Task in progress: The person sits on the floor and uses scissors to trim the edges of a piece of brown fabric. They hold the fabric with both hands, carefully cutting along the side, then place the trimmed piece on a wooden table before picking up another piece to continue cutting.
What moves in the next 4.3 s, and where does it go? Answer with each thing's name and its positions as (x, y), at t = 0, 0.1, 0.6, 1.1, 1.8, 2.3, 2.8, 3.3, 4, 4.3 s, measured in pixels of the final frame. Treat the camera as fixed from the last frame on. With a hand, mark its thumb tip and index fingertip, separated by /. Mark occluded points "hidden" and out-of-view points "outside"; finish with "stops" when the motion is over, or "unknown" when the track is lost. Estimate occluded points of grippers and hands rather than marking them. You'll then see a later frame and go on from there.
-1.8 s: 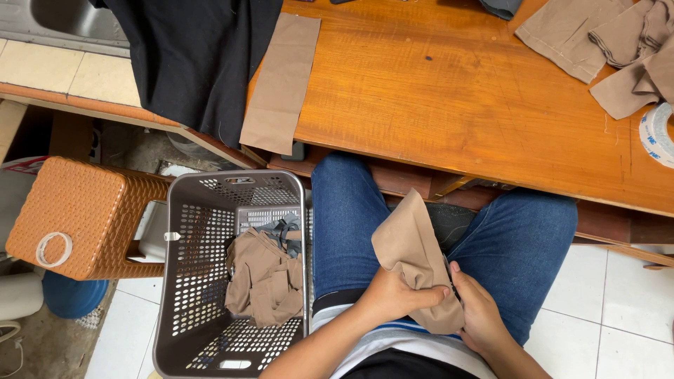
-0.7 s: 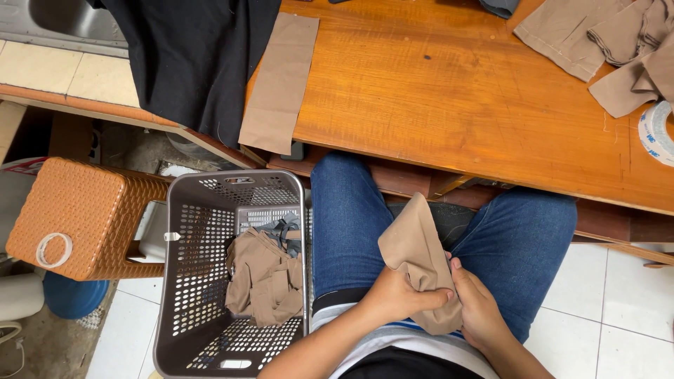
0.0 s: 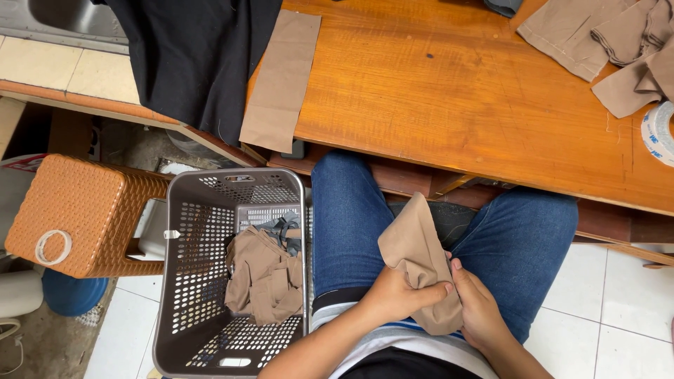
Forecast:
left hand: (449, 286)/(453, 259) (448, 287)/(452, 257) (449, 289)/(453, 260) (446, 281)/(454, 256) (448, 284)/(450, 240) (449, 285)/(457, 248) (447, 284)/(456, 248) (448, 285)/(455, 249) (451, 292)/(450, 241) (450, 291)/(452, 241)

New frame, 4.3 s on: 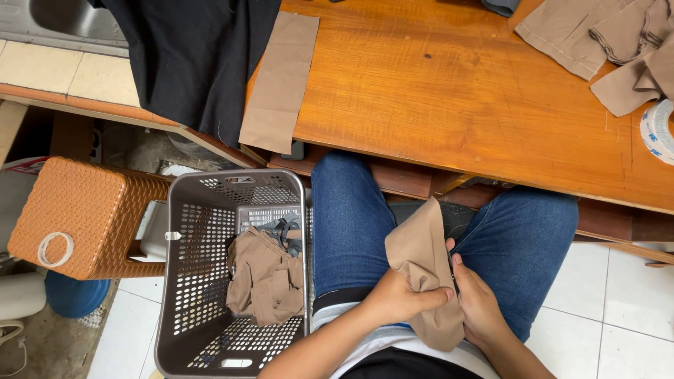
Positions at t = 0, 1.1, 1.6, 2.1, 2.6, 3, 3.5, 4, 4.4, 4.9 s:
tapered brown fabric piece: (425, 270) (427, 269) (426, 269) (429, 271) (428, 269) (426, 269) (431, 275) (427, 274) (430, 291) (437, 296)
small black scissors: (454, 274) hidden hidden (456, 273) (454, 266) (457, 266) (456, 263) (465, 272) (472, 285) (464, 280)
left hand: (449, 291)/(451, 241) (449, 291)/(453, 243) (448, 291)/(452, 243) (452, 297)/(451, 241) (446, 276)/(456, 256) (448, 291)/(453, 251) (454, 302)/(461, 287) (453, 298)/(453, 284) (426, 272)/(427, 254) (436, 270)/(434, 254)
right hand: (456, 256)/(432, 251) (456, 254)/(429, 249) (455, 255)/(429, 247) (457, 254)/(434, 258) (461, 252)/(435, 255) (467, 255)/(442, 269) (463, 255)/(449, 263) (444, 276)/(440, 276) (448, 287)/(445, 287) (472, 293)/(439, 267)

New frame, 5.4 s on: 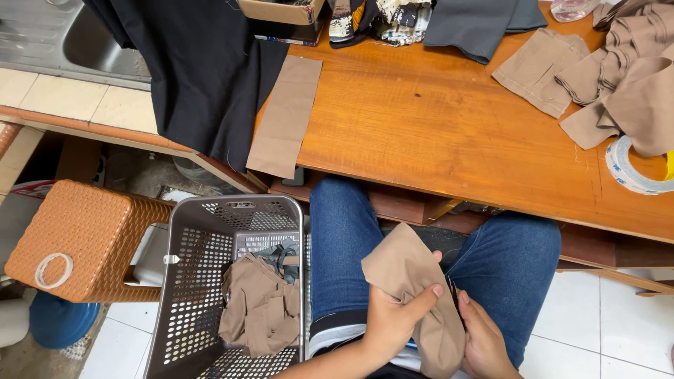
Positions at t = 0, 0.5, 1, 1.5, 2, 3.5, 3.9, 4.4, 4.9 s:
left hand: (439, 288)/(428, 252) (443, 291)/(426, 248) (442, 293)/(423, 245) (442, 292)/(420, 240) (442, 292)/(416, 239) (443, 292)/(429, 270) stops
right hand: (464, 293)/(435, 284) (462, 293)/(445, 302) (459, 292)/(437, 298) (457, 290)/(432, 302) (455, 287)/(428, 307) (458, 286)/(439, 304) (456, 284)/(431, 305) (454, 284)/(440, 311) (456, 285)/(440, 304)

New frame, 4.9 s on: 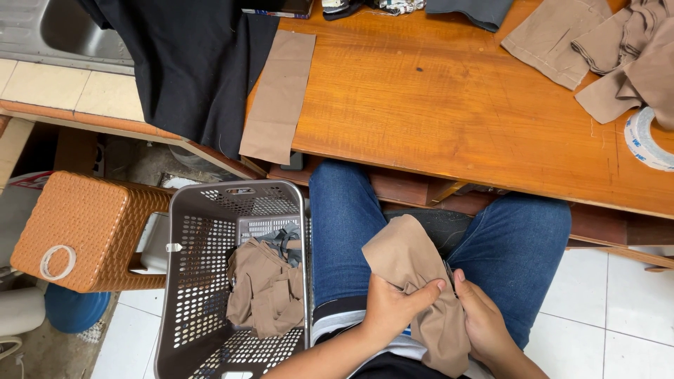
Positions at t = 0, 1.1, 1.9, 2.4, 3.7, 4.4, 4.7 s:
tapered brown fabric piece: (421, 279) (422, 280) (422, 279) (410, 264) (449, 262) (438, 244) (393, 187)
small black scissors: (451, 278) hidden hidden (482, 266) (511, 280) (511, 209) (482, 138)
left hand: (441, 282)/(426, 257) (442, 282)/(430, 269) (443, 283)/(428, 264) (391, 222)/(413, 214) (446, 291)/(432, 211) (401, 284)/(411, 277) (343, 249)/(356, 235)
right hand: (459, 272)/(442, 291) (456, 269)/(428, 286) (457, 268)/(436, 284) (448, 270)/(473, 278) (465, 268)/(501, 290) (481, 212)/(473, 194) (445, 137)/(478, 140)

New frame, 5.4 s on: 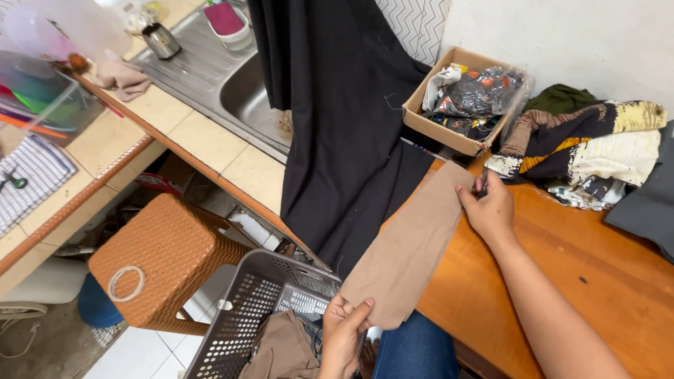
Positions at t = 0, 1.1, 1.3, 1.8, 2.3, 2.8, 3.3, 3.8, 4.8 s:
tapered brown fabric piece: (409, 247) (401, 243) (391, 242) (395, 246) (409, 245) (411, 257) (408, 233) stops
small black scissors: (481, 187) (486, 182) (483, 181) (459, 180) (441, 207) (450, 207) (476, 212) (492, 211) outside
left hand: (371, 299)/(361, 281) (362, 301)/(371, 312) (343, 305)/(356, 311) (367, 299)/(358, 282) (415, 294)/(392, 254) (423, 346)/(393, 357) (424, 223)/(428, 214) (462, 254)/(457, 210) (462, 257)/(448, 216)
right hand: (461, 186)/(481, 193) (455, 179)/(479, 187) (449, 175)/(475, 187) (442, 186)/(464, 189) (432, 209)/(434, 185) (440, 208)/(448, 188) (448, 227)/(478, 225) (467, 214)/(486, 221) outside

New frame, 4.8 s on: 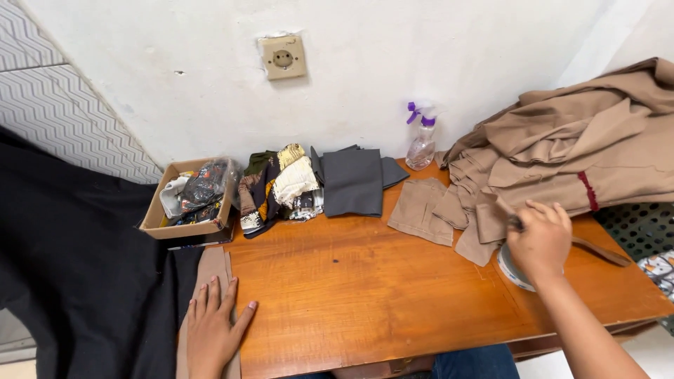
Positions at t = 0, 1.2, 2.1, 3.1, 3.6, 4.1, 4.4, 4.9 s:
small black scissors: (513, 219) (409, 201) (439, 190) (428, 193) (431, 238) outside outside outside
tapered brown fabric piece: (489, 223) (369, 237) (368, 201) (361, 216) (353, 236) (365, 331) (371, 328) (376, 329)
left hand: (253, 303)/(235, 278) (354, 221)/(353, 222) (295, 210)/(293, 216) (292, 197)/(287, 200) (279, 194)/(278, 193) (377, 239)/(365, 216) (331, 361)/outside outside/(379, 373)
right hand: (516, 224)/(516, 217) (387, 210)/(410, 207) (420, 191)/(435, 198) (409, 207)/(423, 201) (400, 254)/(429, 249) outside outside outside

